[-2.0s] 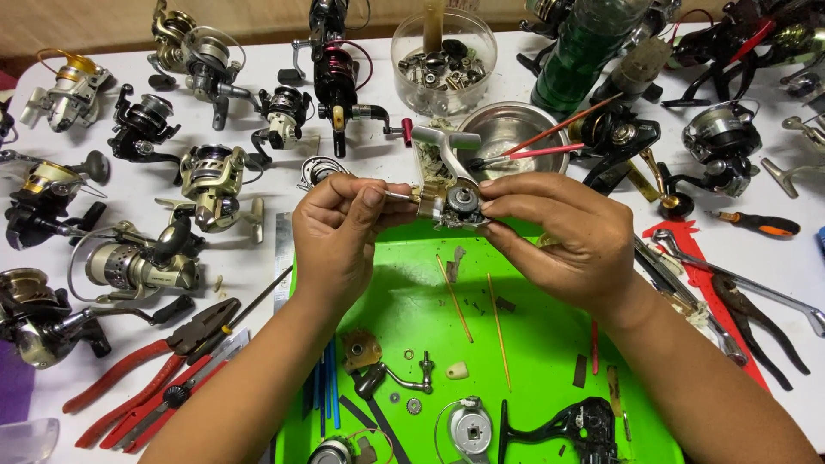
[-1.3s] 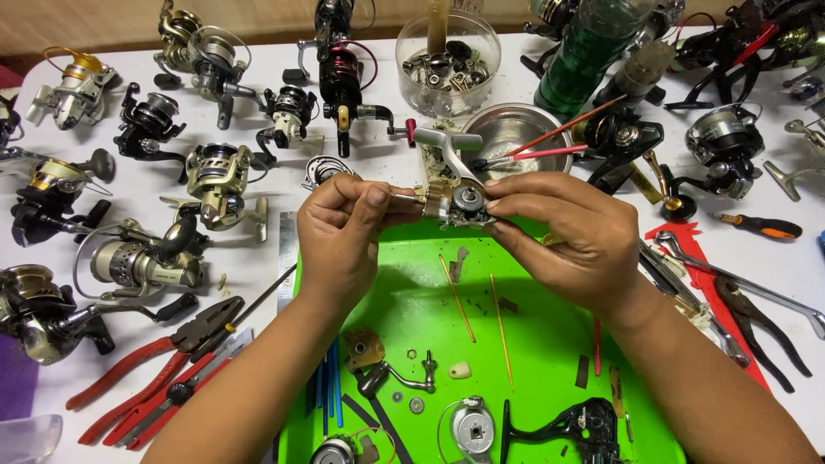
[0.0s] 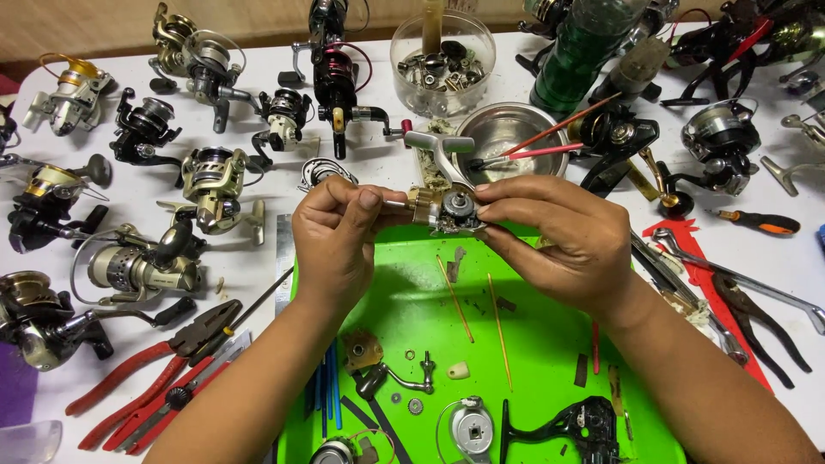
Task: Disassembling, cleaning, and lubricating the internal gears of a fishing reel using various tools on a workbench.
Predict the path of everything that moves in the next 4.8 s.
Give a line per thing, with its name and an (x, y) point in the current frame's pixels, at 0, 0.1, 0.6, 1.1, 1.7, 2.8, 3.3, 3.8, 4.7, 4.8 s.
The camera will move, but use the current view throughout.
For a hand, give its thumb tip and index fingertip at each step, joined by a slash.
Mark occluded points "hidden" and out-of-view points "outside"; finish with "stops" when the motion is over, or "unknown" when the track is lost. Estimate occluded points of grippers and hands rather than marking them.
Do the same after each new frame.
silver fishing reel body with exposed gears: (452, 197) (452, 197) (453, 198) (455, 194) (457, 192) (479, 227) (488, 222) (484, 231) (479, 236) (479, 236)
left hand: (372, 193)/(364, 209) (372, 195)/(364, 209) (375, 197)/(367, 212) (377, 196)/(369, 206) (391, 198)/(391, 211) (458, 269)/(453, 221) (450, 238)/(455, 219) (449, 235)/(445, 234) (445, 251)/(441, 235) (441, 251)/(442, 236)
right hand: (479, 226)/(484, 214) (477, 227)/(484, 215) (482, 228)/(484, 215) (482, 226)/(488, 215) (483, 226)/(487, 212) (476, 200)/(465, 210) (482, 195)/(480, 212) (472, 206)/(477, 229) (469, 213)/(474, 233) (468, 215)/(476, 234)

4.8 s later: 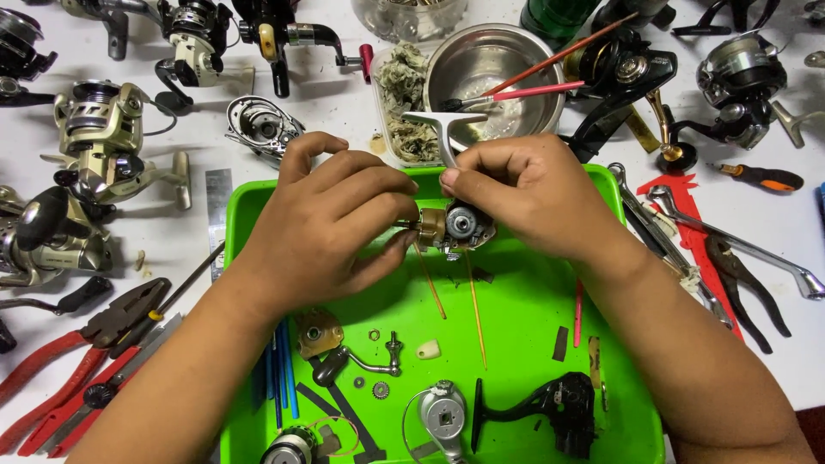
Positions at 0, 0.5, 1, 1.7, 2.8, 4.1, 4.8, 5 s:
silver fishing reel body with exposed gears: (456, 206) (453, 212) (453, 212) (452, 213) (450, 211) (410, 185) stops
long yellow wooden skewer: (476, 311) (476, 311) (476, 311) (476, 311) (476, 311) (476, 311) (455, 291) (456, 286)
left hand: (409, 226)/(409, 208) (412, 230)/(406, 225) (412, 229)/(406, 224) (407, 231)/(402, 217) (420, 245)/(409, 206) (415, 253)/(387, 191) (418, 256)/(385, 199) (416, 254)/(383, 198)
right hand: (443, 178)/(452, 203) (440, 185)/(457, 210) (439, 183)/(456, 213) (439, 185)/(464, 213) (438, 185)/(454, 212) (487, 332)/(484, 294) (493, 323)/(480, 293) (486, 327)/(494, 313)

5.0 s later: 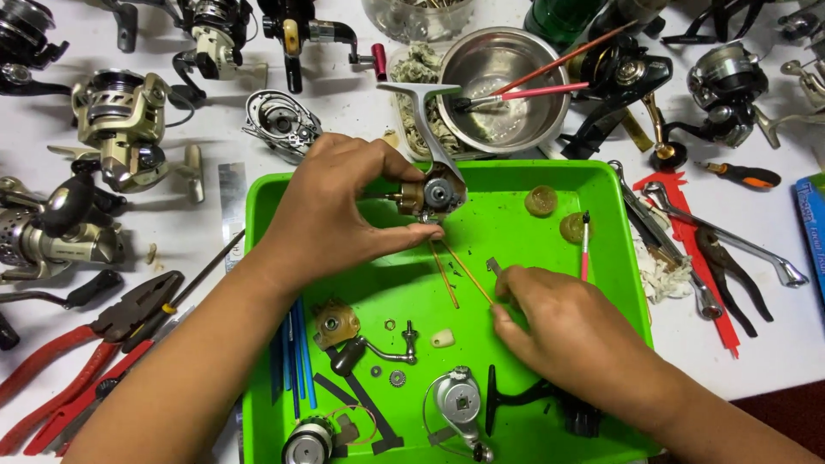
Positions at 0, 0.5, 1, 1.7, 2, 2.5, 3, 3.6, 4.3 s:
silver fishing reel body with exposed gears: (434, 179) (434, 180) (435, 194) (438, 196) (439, 196) (440, 198) (441, 199) (433, 174) (422, 165)
long yellow wooden skewer: (470, 275) (485, 260) (646, 186) (541, 225) (542, 234) (546, 232) (572, 224) (737, 163) (520, 197)
left hand: (437, 242)/(409, 187) (437, 242)/(408, 187) (436, 256)/(414, 202) (439, 260)/(415, 206) (441, 261)/(416, 207) (441, 262)/(417, 208) (441, 264)/(417, 204) (435, 239)/(412, 183) (425, 223)/(402, 169)
right hand: (497, 314)/(504, 301) (511, 304)/(509, 304) (551, 222)/(552, 213) (484, 231)/(480, 222) (485, 234)/(479, 226) (489, 232)/(483, 224) (504, 228)/(497, 223) (647, 196)/(649, 203) (507, 234)/(541, 259)

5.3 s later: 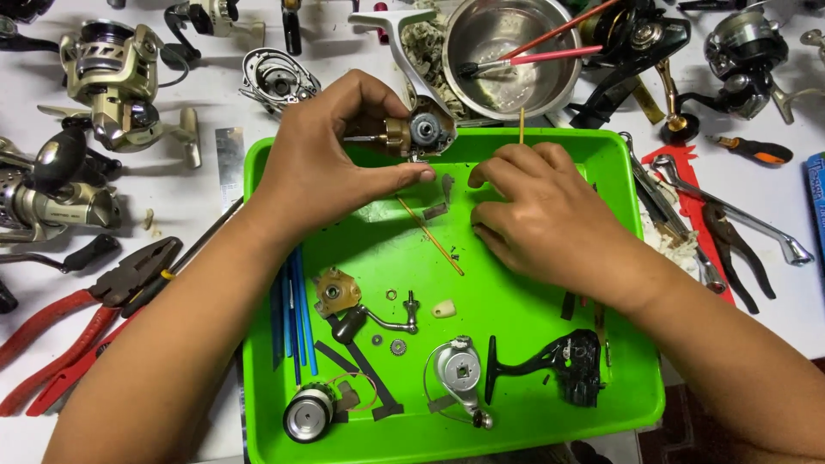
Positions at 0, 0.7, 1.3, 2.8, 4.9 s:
silver fishing reel body with exposed gears: (421, 116) (427, 128) (428, 133) (427, 131) (425, 121)
left hand: (431, 175)/(397, 123) (435, 197)/(410, 134) (433, 201)/(411, 139) (436, 199)/(411, 136) (431, 179)/(401, 121)
right hand: (478, 232)/(488, 224) (485, 198)/(492, 185) (467, 157)/(473, 149) (470, 152)/(477, 142) outside

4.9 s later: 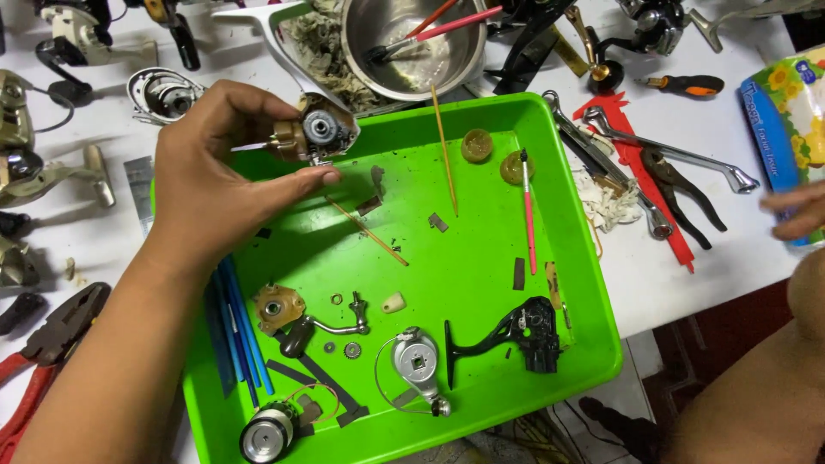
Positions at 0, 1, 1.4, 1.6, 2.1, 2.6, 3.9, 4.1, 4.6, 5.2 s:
silver fishing reel body with exposed gears: (316, 116) (318, 121) (314, 117) (310, 120) (311, 127) (314, 127) (313, 127) (316, 128) (324, 142) (330, 149)
yellow and white screwdriver: hidden (607, 183) (725, 89) (723, 35) outside (449, 55) (435, 69) (428, 68) (397, 68) (391, 70)
left hand: (337, 175)/(290, 121) (333, 184)/(300, 130) (330, 183)/(295, 126) (326, 183)/(299, 126) (330, 189)/(296, 134) (333, 190)/(296, 136) (332, 193)/(298, 136) (333, 193)/(301, 137) (338, 205)/(309, 154) (343, 213)/(315, 164)
right hand: outside/(801, 137) (622, 239)/(633, 187) (796, 153)/(764, 146) (776, 166)/(798, 45) outside (434, 86)/outside (419, 114)/outside (409, 114)/outside (399, 126)/outside (434, 118)/outside

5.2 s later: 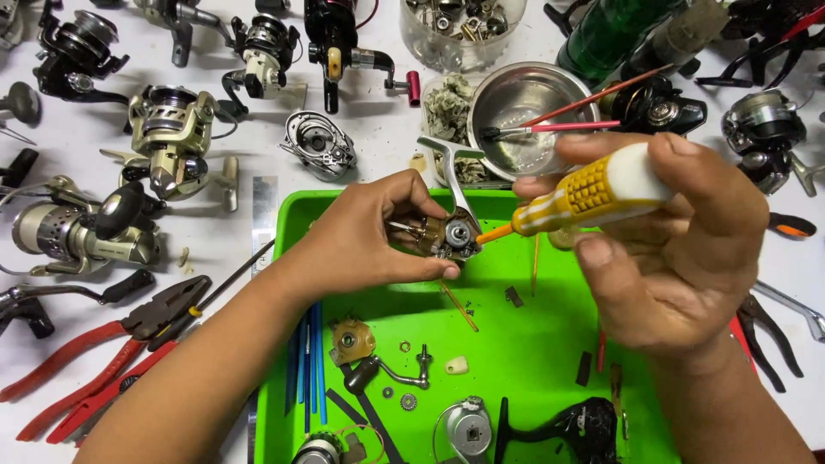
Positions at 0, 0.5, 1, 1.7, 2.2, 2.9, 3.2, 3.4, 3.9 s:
silver fishing reel body with exposed gears: (454, 219) (452, 220) (452, 214) (449, 209) (449, 210) (450, 210) (459, 203) (494, 182) (478, 196)
yellow and white screwdriver: (580, 198) (579, 223) (582, 214) (602, 191) (599, 209) (590, 203) (639, 187) (724, 172) (648, 173)
left hand: (451, 279)/(434, 228) (450, 277)/(434, 227) (451, 270)/(432, 219) (449, 259)/(447, 213) (451, 262)/(445, 216) (450, 264)/(446, 216) (460, 257)/(458, 202) (495, 239)/(488, 184) (478, 248)/(475, 199)
right hand: (596, 239)/(664, 158) (570, 252)/(646, 186) (654, 242)/(656, 160) (668, 227)/(711, 105) (613, 224)/(682, 153) (640, 210)/(693, 133) (712, 225)/(807, 88) (802, 199)/outside (644, 208)/(791, 116)

